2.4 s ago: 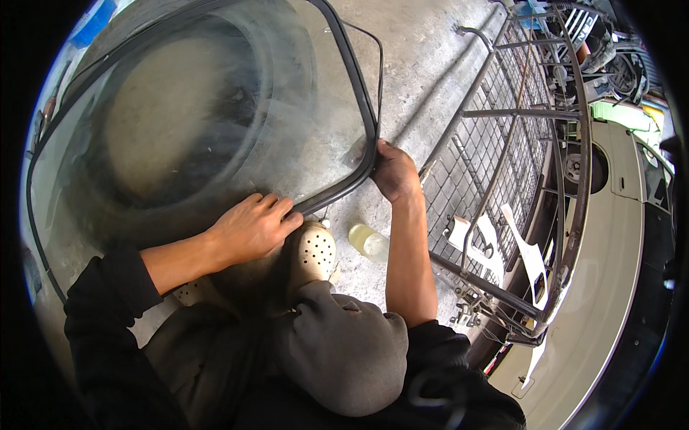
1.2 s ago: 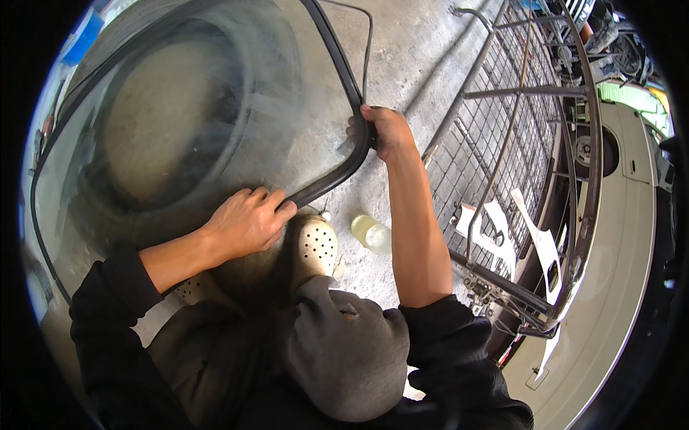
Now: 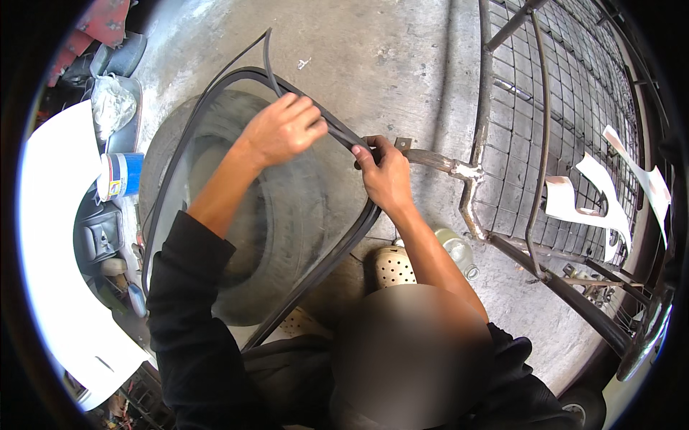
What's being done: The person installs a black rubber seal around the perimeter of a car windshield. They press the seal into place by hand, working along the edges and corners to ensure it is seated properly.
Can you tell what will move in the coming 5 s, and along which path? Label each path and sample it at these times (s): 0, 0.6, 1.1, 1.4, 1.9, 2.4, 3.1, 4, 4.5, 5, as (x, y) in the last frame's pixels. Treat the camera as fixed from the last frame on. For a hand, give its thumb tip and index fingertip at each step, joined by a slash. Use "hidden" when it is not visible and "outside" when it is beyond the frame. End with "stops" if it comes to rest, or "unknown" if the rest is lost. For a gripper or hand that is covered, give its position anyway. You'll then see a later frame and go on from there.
car windshield with black rubber seal: (253, 204) (243, 212) (247, 212) (244, 214) (248, 213) (241, 218) (246, 210) (255, 203) (254, 202) (239, 205)
thin black rubber strip: (266, 38) (190, 134) (184, 196) (207, 214) (221, 185) (219, 98) (197, 113) (202, 100) (191, 103) (189, 106)
left hand: (308, 130)/(316, 121) (99, 125)/(103, 116) (73, 204)/(74, 188) (197, 209)/(188, 184) (224, 190)/(223, 182) (213, 103)/(211, 93) (246, 75)/(248, 67) (258, 68)/(260, 60) (262, 69)/(261, 62) (372, 167)/(380, 143)
right hand: (355, 147)/(363, 145) (361, 147)/(368, 145) (367, 143)/(373, 144) (365, 143)/(373, 143) (366, 144)/(373, 143) (361, 144)/(366, 145) (367, 144)/(372, 144) (350, 126)/(352, 138) (338, 120)/(342, 125) (388, 186)/(378, 190)

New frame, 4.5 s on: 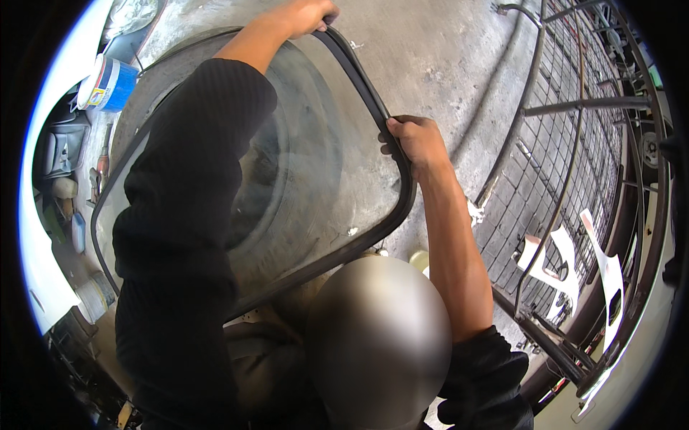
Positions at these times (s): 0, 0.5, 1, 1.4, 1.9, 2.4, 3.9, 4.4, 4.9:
car windshield with black rubber seal: (258, 167) (244, 164) (244, 159) (249, 158) (242, 165) (231, 174) (217, 191) (205, 195) (241, 173)
thin black rubber strip: (237, 30) (242, 30) (239, 27) (244, 28) (363, 58) (358, 59) (372, 81) (361, 75) (249, 32)
left hand: (324, 33)/(326, 25) (406, 179)/(418, 160) (413, 180)/(412, 163) (409, 190)/(412, 169) (412, 189)/(414, 173) (412, 185)/(416, 164) (368, 199)/(384, 174) (371, 195)/(387, 166) (376, 249)/(390, 213)
right hand: (387, 120)/(383, 126) (410, 201)/(395, 201) (405, 202)/(395, 197) (397, 210)/(388, 204) (389, 216)/(386, 208) (375, 228)/(377, 216) (315, 262)/(320, 250) (301, 273)/(301, 262) (391, 226)/(383, 212)

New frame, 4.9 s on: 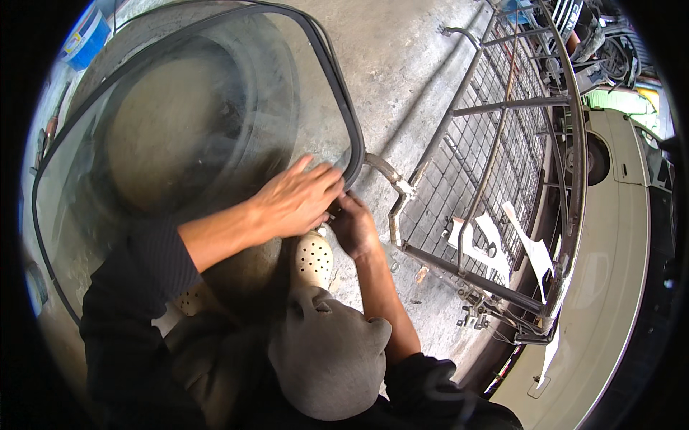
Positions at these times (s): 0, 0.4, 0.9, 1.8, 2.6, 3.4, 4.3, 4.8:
car windshield with black rubber seal: (199, 134) (205, 133) (192, 139) (172, 169) (186, 151) (208, 117) (222, 115) (220, 113)
thin black rubber strip: (248, 2) (251, 1) (240, 3) outside (246, 4) (215, 1) (225, 10) (223, 14)
left hand: (323, 213)/(337, 178) (299, 225)/(328, 195) (300, 222)/(328, 192) (317, 220)/(338, 194) (178, 180)/(183, 166) (286, 19)/(298, 10) (295, 19)/(301, 16) (286, 11)/(293, 6)
right hand: (336, 192)/(327, 183) (348, 172)/(343, 167) (356, 139)/(348, 137) (364, 110)/(354, 116) (354, 116)/(348, 123) (332, 105)/(327, 114) (326, 81)/(316, 90) (324, 75)/(314, 86)

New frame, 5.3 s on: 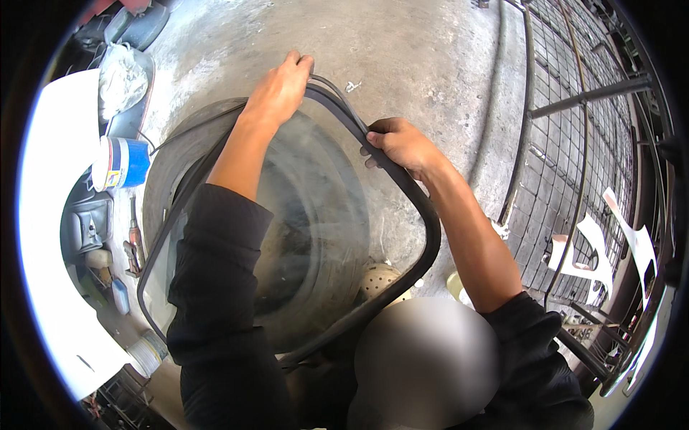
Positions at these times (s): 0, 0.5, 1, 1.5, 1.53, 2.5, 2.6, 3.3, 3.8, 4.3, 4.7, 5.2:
car windshield with black rubber seal: (285, 220) (283, 222) (282, 223) (280, 223) (279, 223) (273, 225) (274, 225) (272, 225) (273, 223) (270, 225) stops
thin black rubber strip: (239, 106) (237, 106) (238, 105) (231, 110) (229, 110) (216, 121) (216, 121) (196, 126) (202, 131) (202, 146) (193, 145) (192, 151)
left hand: (295, 81)/(302, 70) (299, 82)/(299, 77) (300, 85)/(299, 77) (296, 87)/(297, 79) (294, 88)/(295, 80) (278, 94)/(273, 89) (279, 94)/(274, 90) (264, 94)/(264, 88) (261, 96)/(257, 93) (262, 103)/(261, 101) (249, 111)/(247, 107) (245, 117)/(248, 112)
right hand: (368, 136)/(363, 140) (358, 121)/(353, 130) (347, 111)/(346, 121) (339, 105)/(337, 113) (336, 104)/(334, 113) (322, 89)/(321, 99) (322, 89)/(321, 99) (302, 83)/(302, 91) (296, 84)/(297, 91) (297, 83)/(298, 91) (287, 85)/(289, 91) (278, 88)/(285, 94)

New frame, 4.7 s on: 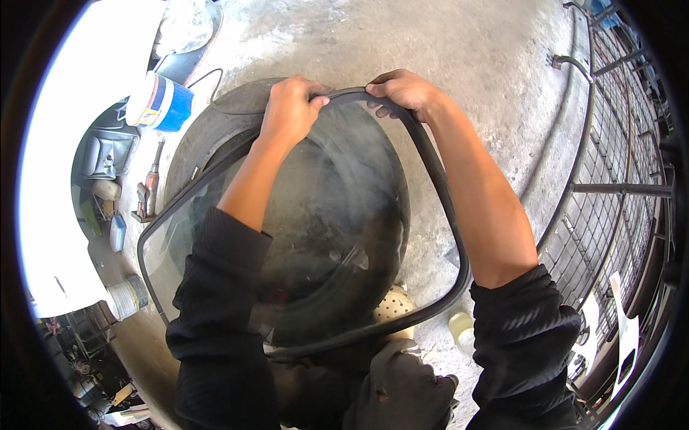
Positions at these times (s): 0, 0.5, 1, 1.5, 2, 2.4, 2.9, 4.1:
car windshield with black rubber seal: (307, 220) (307, 221) (305, 221) (297, 229) (275, 235) (279, 254) (285, 239) (285, 246)
thin black rubber strip: (253, 113) (250, 118) (247, 120) (225, 117) (212, 139) (105, 217) (189, 236) (217, 205)
left hand: (325, 99)/(323, 94) (318, 104)/(323, 100) (317, 105)/(324, 98) (296, 115)/(298, 102) (188, 158)/(187, 143) (73, 272)/(65, 260) (159, 282)/(148, 266) (342, 98)/(331, 92)
right hand: (370, 87)/(368, 93) (359, 87)/(363, 95) (349, 89)/(355, 97) (342, 96)/(358, 93) (350, 78)/(372, 90) (352, 80)/(373, 90) (354, 87)/(372, 87) (354, 91)/(368, 99)

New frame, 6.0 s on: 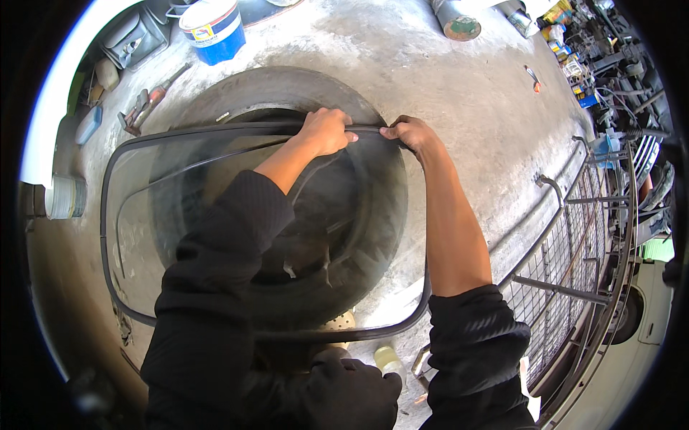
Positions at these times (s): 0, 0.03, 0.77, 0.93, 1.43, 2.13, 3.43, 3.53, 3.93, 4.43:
thin black rubber strip: (215, 159) (216, 156) (222, 159) (214, 159) (208, 157) (202, 159) (203, 158) (198, 158) (186, 152) (191, 135)
left hand: (357, 140)/(346, 123) (358, 140)/(347, 123) (375, 130)/(354, 129) (371, 126)/(351, 125) (370, 125)/(351, 119) (359, 122)/(338, 131) (343, 125)/(330, 120) (328, 132)/(321, 121) (276, 127)/(278, 119) (290, 122)/(296, 119)
right hand: (382, 131)/(390, 130) (382, 131)/(390, 130) (382, 132)/(394, 128) (385, 128)/(393, 126) (390, 127)/(395, 126) (379, 124)/(394, 128) (351, 122)/(352, 112) (347, 127)/(343, 117) (356, 133)/(354, 122) (347, 123)/(353, 120)

